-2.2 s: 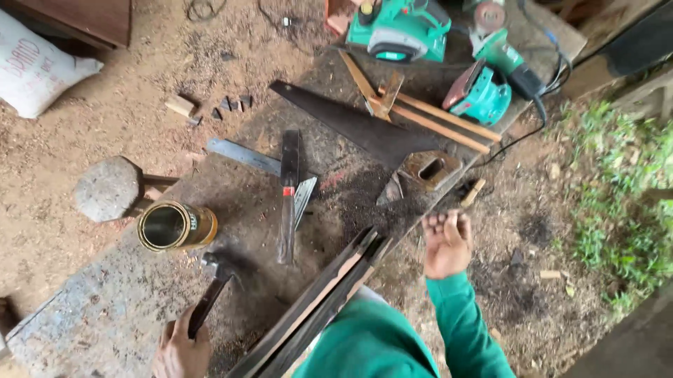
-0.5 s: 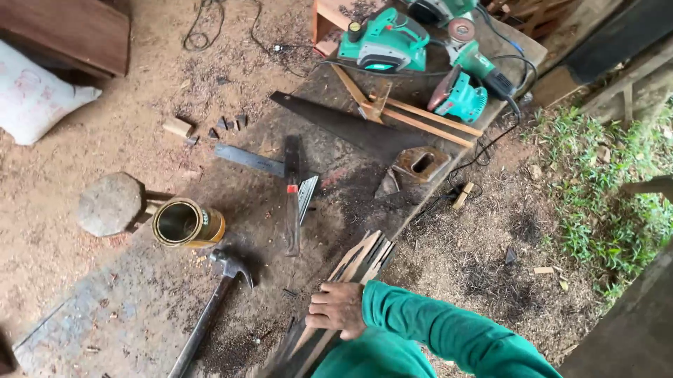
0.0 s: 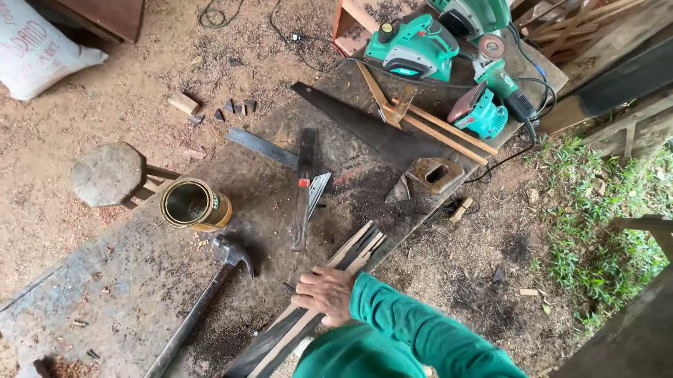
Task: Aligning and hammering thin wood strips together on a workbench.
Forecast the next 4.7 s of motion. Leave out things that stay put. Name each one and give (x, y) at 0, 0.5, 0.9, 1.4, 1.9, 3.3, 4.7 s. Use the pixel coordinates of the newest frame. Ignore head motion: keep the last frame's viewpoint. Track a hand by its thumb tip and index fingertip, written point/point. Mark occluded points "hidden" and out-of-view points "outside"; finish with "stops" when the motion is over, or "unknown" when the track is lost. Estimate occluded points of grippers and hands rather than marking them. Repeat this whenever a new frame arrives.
claw hammer with dark handle: (206, 296) (206, 296) (216, 292) (227, 287) (305, 264) (353, 246) (340, 259)
bundle of dark and light wood strips: (305, 313) (309, 316) (312, 305) (315, 299) (316, 300) (320, 297) (326, 298)
right hand: (331, 324)/(296, 300) (371, 254)/(364, 251) (357, 241)/(352, 234) (358, 242)/(354, 239) (357, 245)/(352, 242) (356, 246)/(352, 248) (373, 255)/(368, 254)

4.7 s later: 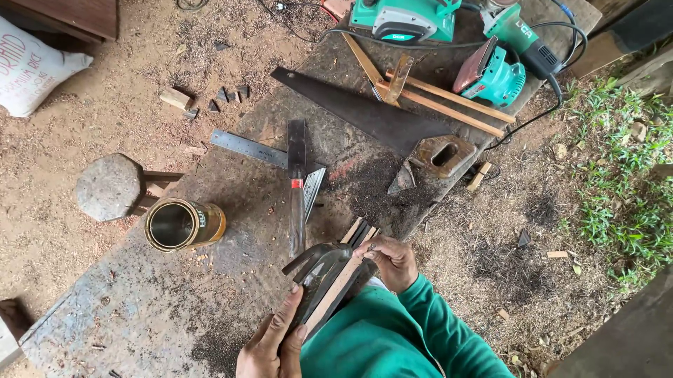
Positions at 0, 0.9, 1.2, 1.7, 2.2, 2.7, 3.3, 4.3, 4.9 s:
claw hammer with dark handle: (308, 297) (340, 288) (336, 291) (309, 282) (238, 355) outside outside outside outside
bundle of dark and light wood strips: (321, 302) (322, 293) (318, 293) (324, 289) (295, 291) (302, 314) (293, 320) (301, 315) (294, 323)
small metal nail punch: hidden hidden hidden hidden (350, 218) (241, 354) (237, 359) hidden hidden
left hand: (300, 326)/(296, 284) (318, 326)/(339, 282) (315, 320)/(335, 275) (307, 312)/(305, 277) outside/(232, 371) outside outside outside outside
right hand: (366, 254)/(360, 253) (363, 264)/(362, 268) (369, 257)/(361, 249) (364, 251)/(356, 250) (353, 224)/(345, 222) (241, 358)/(239, 359) (236, 366)/(232, 366) (246, 355)/(233, 362) (248, 371)/outside

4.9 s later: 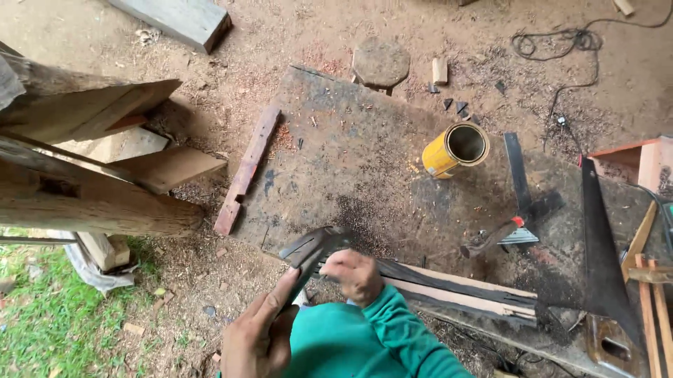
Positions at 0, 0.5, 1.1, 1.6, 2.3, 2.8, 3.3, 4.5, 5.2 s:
claw hammer with dark handle: (297, 275) (271, 298) (320, 285) (292, 277) (272, 284) (268, 298) (266, 298) hidden (215, 319)
bundle of dark and light wood strips: (421, 286) (423, 288) (421, 284) (426, 288) (432, 286) (431, 287) (436, 289) stops
small metal nail punch: hidden (349, 252) (348, 254) (347, 256) (352, 254) (351, 256) (375, 240) hidden hidden
left hand: (290, 315)/(292, 271) (274, 325)/(264, 287) (300, 320)/(318, 279) (285, 314)/(294, 269) (269, 316)/(273, 275) (274, 319)/(277, 278) (277, 301)/(266, 271) (313, 264)/(315, 256) (318, 252)/(317, 247)
right hand: (341, 263)/(330, 262) (342, 254)/(339, 252) (348, 253)/(339, 254) (345, 255)/(339, 252) (344, 255)/(341, 253) (342, 258)/(340, 256) (361, 246)/(357, 247) (339, 254)/(349, 251) (343, 243)/(354, 243)

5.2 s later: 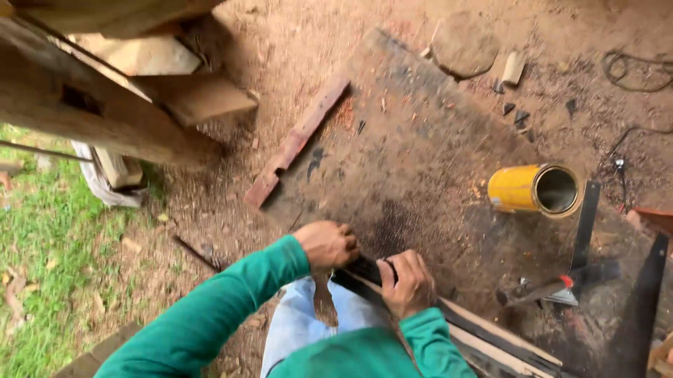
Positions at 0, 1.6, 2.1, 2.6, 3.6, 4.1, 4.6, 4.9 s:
claw hammer with dark handle: (197, 254) (197, 254) (168, 270) (251, 293) (290, 309) (280, 294) (272, 281) (257, 297)
bundle of dark and light wood strips: (442, 318) hidden hidden (488, 323) stops
left hand: (346, 257)/(346, 251) (224, 274)/(211, 272) (217, 262)/(200, 263) (236, 292)/(234, 295) outside/(269, 366) unknown

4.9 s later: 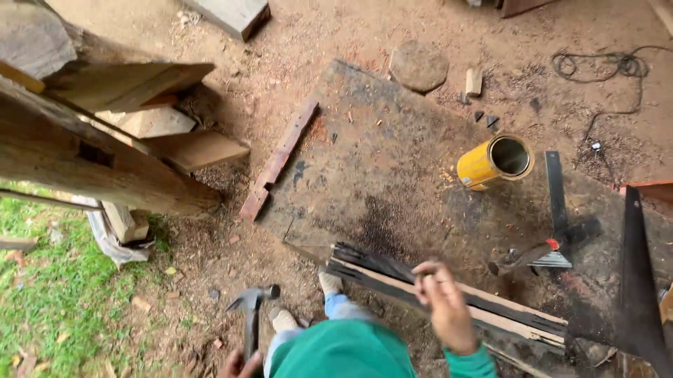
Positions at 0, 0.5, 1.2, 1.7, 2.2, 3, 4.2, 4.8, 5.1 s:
claw hammer with dark handle: (250, 336) (247, 337) (285, 330) (339, 318) (368, 331) (287, 295) (289, 223) (293, 220) (306, 219)
bundle of dark and light wood strips: (445, 298) (446, 301) (448, 303) (448, 303) (449, 304) (438, 290) (452, 306) (413, 195) (409, 203)
small metal nail punch: hidden (391, 270) (379, 281) hidden hidden hidden hidden hidden hidden
left hand: (260, 352)/(256, 352) (255, 355)/(246, 346) (288, 359)/(278, 334) (319, 363)/(319, 320) (325, 363)/(355, 319) (291, 326)/(285, 285) (302, 226)/(303, 204) (301, 226)/(304, 202) (308, 229)/(316, 200)
right hand: (430, 273)/(417, 272) (385, 272)/(383, 267) (371, 281)/(369, 277) (371, 282)/(371, 276) (382, 288)/(372, 278) (367, 282)/(361, 283) (462, 309)/(472, 270) (401, 194)/(430, 176) (391, 192)/(419, 173)

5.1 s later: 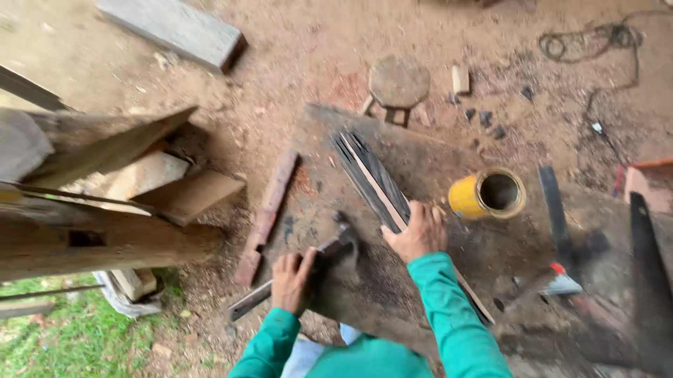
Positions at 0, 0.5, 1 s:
claw hammer with dark handle: (301, 268) (302, 254) (280, 224)
left hand: (306, 274)/(308, 244) (264, 290)/(261, 259) (220, 230)/(237, 212)

